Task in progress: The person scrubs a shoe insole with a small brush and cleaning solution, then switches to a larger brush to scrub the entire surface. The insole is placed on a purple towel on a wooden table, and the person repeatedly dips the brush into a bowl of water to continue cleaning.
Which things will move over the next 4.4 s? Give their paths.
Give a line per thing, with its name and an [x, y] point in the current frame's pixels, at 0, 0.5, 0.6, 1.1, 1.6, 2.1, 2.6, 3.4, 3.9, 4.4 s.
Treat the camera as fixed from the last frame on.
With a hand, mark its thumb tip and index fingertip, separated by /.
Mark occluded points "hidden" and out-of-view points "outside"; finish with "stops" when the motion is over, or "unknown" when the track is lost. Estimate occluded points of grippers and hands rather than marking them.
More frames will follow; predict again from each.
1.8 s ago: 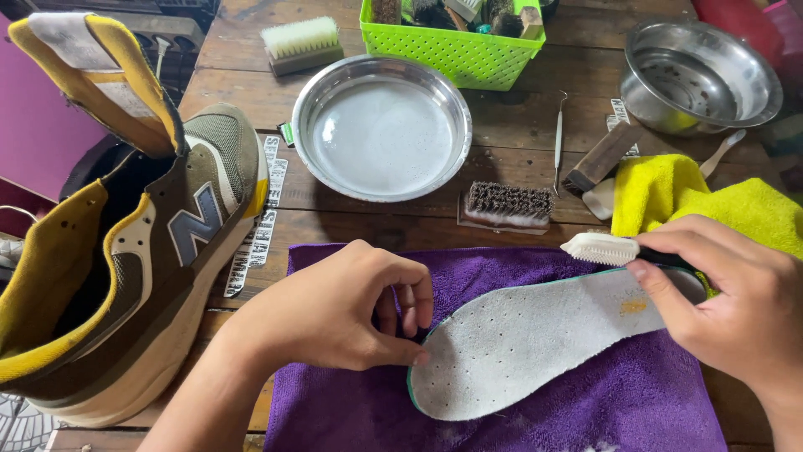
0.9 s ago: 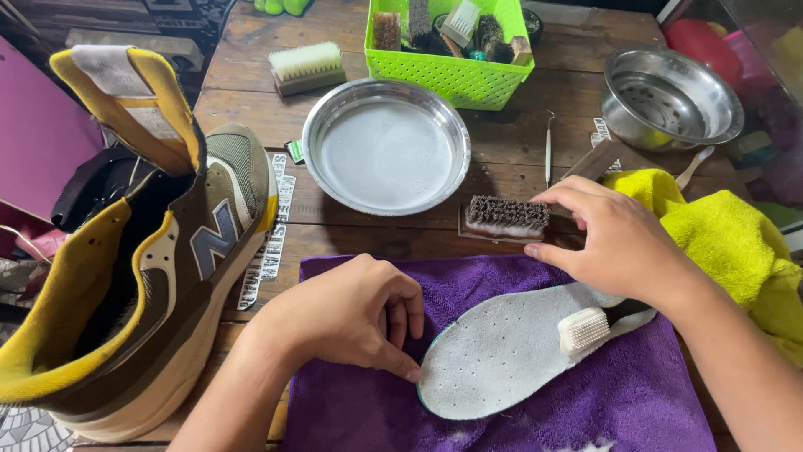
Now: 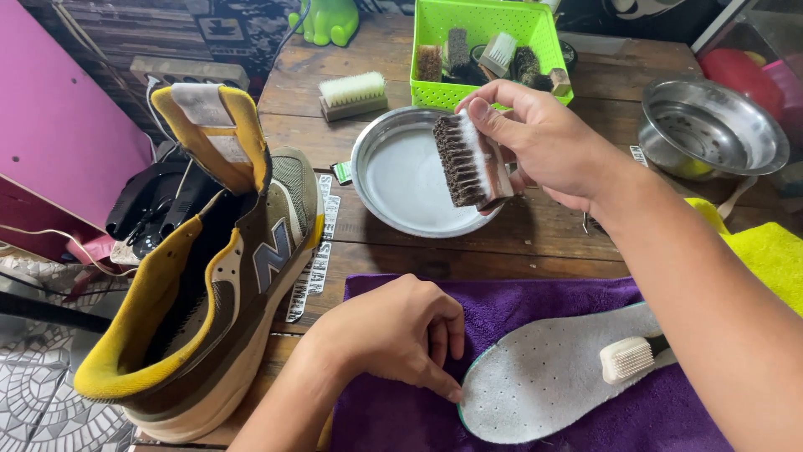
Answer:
grey shoe insole: [577, 367] [569, 366] [568, 367] [568, 367] [568, 367] [569, 366] [570, 366] [569, 368] [567, 363] [567, 351]
wooden block brush with dark bristles: [474, 159] [434, 163] [433, 169] [431, 174] [455, 154] [494, 165] [495, 171] [523, 193] [549, 240] [520, 350]
left hand: [457, 404]/[449, 364] [453, 402]/[448, 362] [454, 405]/[448, 363] [454, 404]/[447, 362] [454, 402]/[448, 361] [455, 404]/[450, 362] [455, 403]/[450, 361] [455, 405]/[449, 363] [470, 402]/[433, 389] [449, 394]/[443, 391]
right hand: [469, 103]/[466, 120] [433, 183]/[427, 135] [432, 190]/[422, 146] [429, 193]/[420, 154] [454, 175]/[438, 111] [500, 189]/[494, 127] [503, 196]/[487, 136] [529, 212]/[498, 158] [569, 268]/[558, 175] [542, 376]/[518, 306]

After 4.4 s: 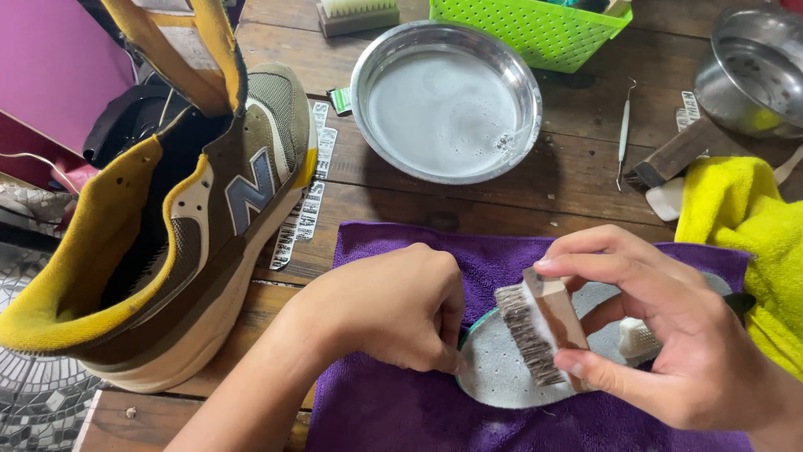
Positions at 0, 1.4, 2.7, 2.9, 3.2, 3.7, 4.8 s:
grey shoe insole: [592, 329] [578, 326] [572, 337] [583, 321] [586, 319] [572, 331] [572, 341]
wooden block brush with dark bristles: [545, 329] [515, 374] [512, 327] [486, 373] [489, 372] [503, 339] [503, 352]
left hand: [450, 365]/[443, 360] [440, 369]/[435, 328] stops
right hand: [559, 355]/[542, 274] [499, 441]/[481, 325] [485, 367]/[513, 281] [508, 446]/[478, 329] [474, 437]/[483, 327] [473, 386]/[510, 296] [480, 407]/[504, 311]

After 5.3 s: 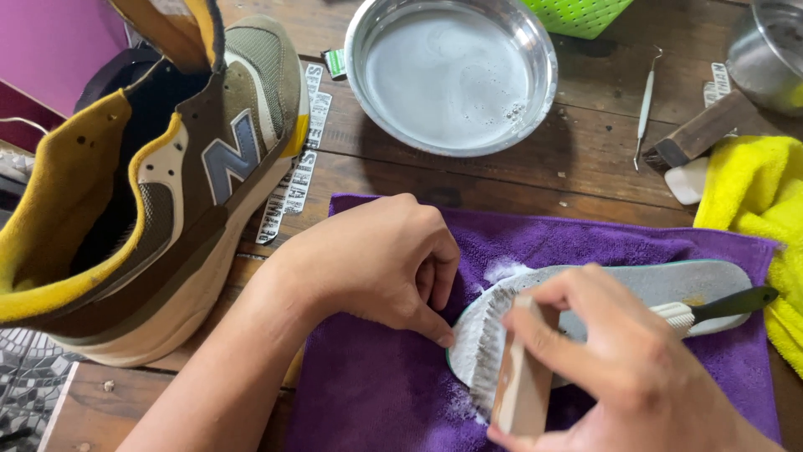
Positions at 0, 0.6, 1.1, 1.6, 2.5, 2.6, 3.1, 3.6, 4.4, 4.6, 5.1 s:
wooden block brush with dark bristles: [514, 363] [535, 320] [515, 361] [545, 320] [541, 307] [547, 325] [531, 344] [549, 339] [525, 379] [541, 311] [546, 373]
right hand: [484, 414]/[506, 322] [510, 378]/[543, 279] [487, 421]/[503, 317] [516, 378]/[546, 283] [513, 357]/[550, 265] [516, 379]/[543, 285] [496, 401]/[515, 303] [520, 398]/[539, 298] [501, 391]/[505, 331] [508, 356]/[542, 267] [514, 429]/[516, 345]

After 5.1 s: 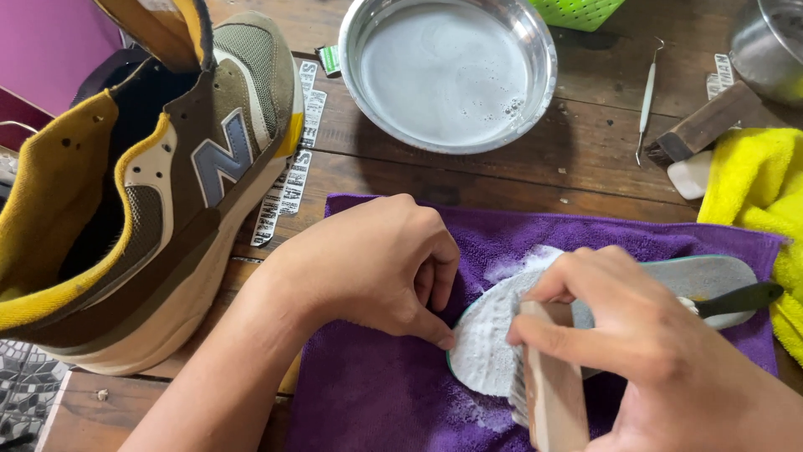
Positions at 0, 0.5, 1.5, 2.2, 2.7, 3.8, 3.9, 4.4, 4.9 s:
grey shoe insole: [585, 315] [608, 323] [599, 321] [596, 312] [590, 323] [601, 328] stops
wooden block brush with dark bristles: [547, 377] [565, 304] [554, 325] [554, 362] [538, 345] [563, 323] [550, 376] [552, 314] [558, 357]
right hand: [515, 434]/[516, 348] [546, 362]/[556, 269] [528, 388]/[549, 294] [522, 431]/[534, 326] [499, 409]/[518, 309] [541, 386]/[547, 286] outside/[527, 342] [530, 375]/[541, 280] [523, 429]/[540, 324]

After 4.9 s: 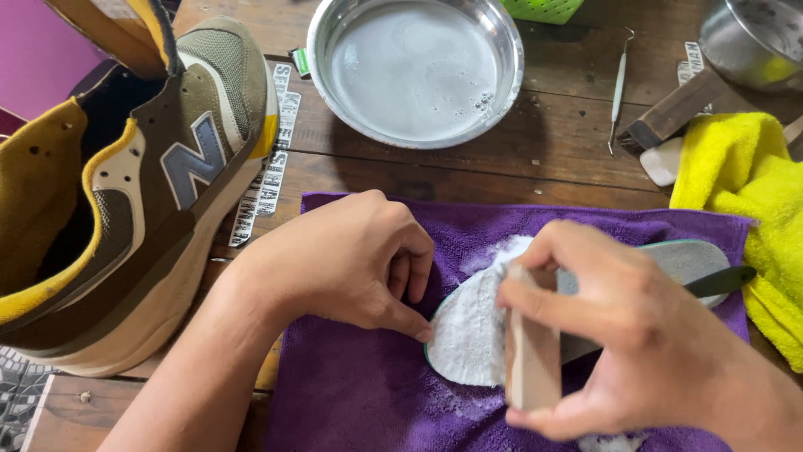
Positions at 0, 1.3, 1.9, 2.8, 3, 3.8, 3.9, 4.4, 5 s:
grey shoe insole: [568, 306] [555, 299] [563, 303] [582, 295] [582, 294] [572, 301] [577, 310] [577, 309] [583, 312]
wooden block brush with dark bristles: [529, 342] [461, 342] [468, 319] [461, 372] [464, 347] [530, 347] [535, 295] [536, 334] [551, 291]
left hand: [422, 341]/[405, 307] [416, 349]/[409, 307] [419, 349]/[408, 308] [418, 348]/[405, 307] [418, 347]/[408, 306] [429, 335]/[407, 316] [435, 334]/[409, 320] [424, 325]/[412, 323] [428, 329]/[420, 326]
right hand: [499, 414]/[509, 310] [437, 410]/[446, 298] [444, 384]/[460, 276] [492, 445]/[437, 336] [445, 403]/[451, 302] [509, 427]/[503, 311] [514, 356]/[528, 258] [514, 406]/[512, 304] [514, 343]/[539, 256]

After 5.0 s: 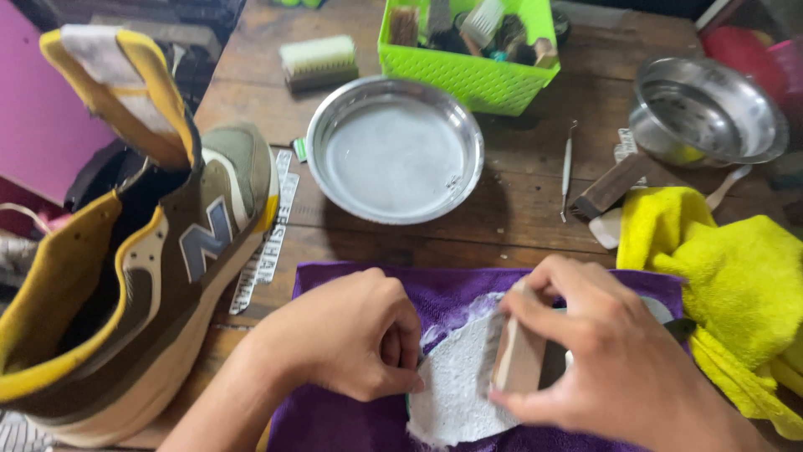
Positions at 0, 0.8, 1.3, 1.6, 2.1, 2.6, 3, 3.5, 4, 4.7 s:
grey shoe insole: [533, 364] [542, 383] [523, 386] [516, 384] [522, 386] [549, 382] [549, 382] [549, 382] [549, 382] [536, 391]
small white brush with dark handle: [678, 329] [678, 329] [678, 329] [678, 329] [678, 329] [615, 401] outside outside stops
wooden block brush with dark bristles: [517, 345] [468, 156] [411, 168] [406, 168] [412, 165] [420, 166] [424, 169] [416, 169] [420, 163] [466, 175]
left hand: [409, 384]/[402, 382] [409, 354]/[381, 343] [413, 358]/[380, 345] [422, 375]/[408, 361] [446, 346]/[423, 327] outside/[602, 402] outside [476, 426]/[424, 425] [410, 360]/[418, 359] [428, 376]/[429, 358]
right hand: [489, 395]/[504, 314] [432, 188]/[471, 118] [378, 187]/[441, 168] [373, 190]/[429, 158] [374, 186]/[446, 177] [379, 186]/[442, 161] [387, 193]/[442, 152] [377, 193]/[431, 148] [381, 187]/[432, 137] [450, 207]/[473, 139]

